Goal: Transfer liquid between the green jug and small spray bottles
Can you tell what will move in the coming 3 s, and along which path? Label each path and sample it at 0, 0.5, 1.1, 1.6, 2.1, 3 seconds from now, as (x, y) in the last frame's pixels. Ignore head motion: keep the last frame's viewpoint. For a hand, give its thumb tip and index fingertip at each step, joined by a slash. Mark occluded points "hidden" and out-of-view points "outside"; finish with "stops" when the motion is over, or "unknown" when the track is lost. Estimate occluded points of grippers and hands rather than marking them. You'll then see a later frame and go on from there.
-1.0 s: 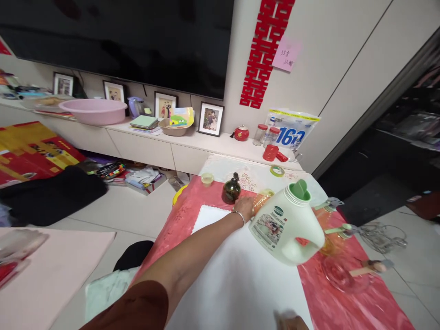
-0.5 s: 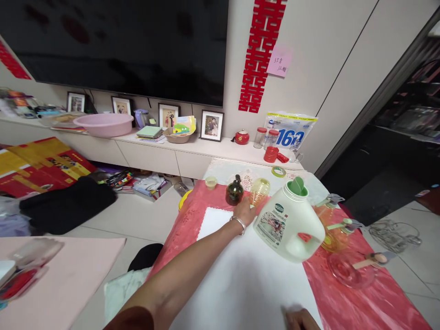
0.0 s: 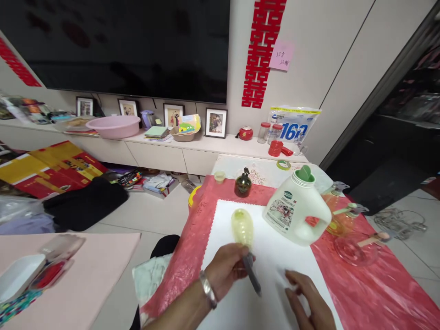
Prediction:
pale yellow spray bottle: (242, 226) (251, 268) (252, 272) (249, 266) (247, 268) (247, 262)
gray and green trigger spray head: (251, 271) (249, 277) (262, 253) (253, 253) (260, 257) (333, 238)
left hand: (253, 247)/(248, 249) (240, 267)/(243, 283) (265, 274)/(262, 251) (261, 271)/(257, 246) (260, 271)/(253, 245) (257, 273)/(244, 242)
right hand: (285, 293)/(283, 270) (261, 284)/(254, 254) (260, 259)/(261, 250) (258, 256)/(256, 244) (253, 260)/(253, 236) (322, 242)/(320, 222)

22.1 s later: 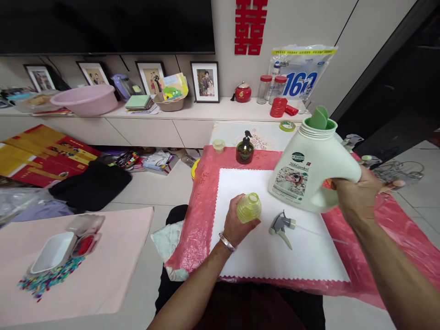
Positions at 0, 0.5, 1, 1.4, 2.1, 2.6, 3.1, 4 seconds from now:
gray and green trigger spray head: (282, 225) (282, 225) (280, 223) (295, 207) (338, 165) (261, 195) (260, 197) (260, 198)

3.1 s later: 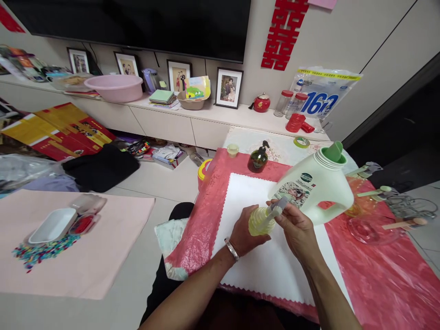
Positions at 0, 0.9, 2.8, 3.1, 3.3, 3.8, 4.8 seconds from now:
pale yellow spray bottle: (261, 222) (259, 224) (255, 215) (254, 215) (257, 219) (263, 227) (346, 264)
gray and green trigger spray head: (278, 209) (275, 211) hidden hidden hidden (271, 211) (431, 271)
left hand: (271, 239)/(258, 207) (268, 229)/(263, 207) (216, 163)/(224, 159) (242, 195)/(244, 189) unknown

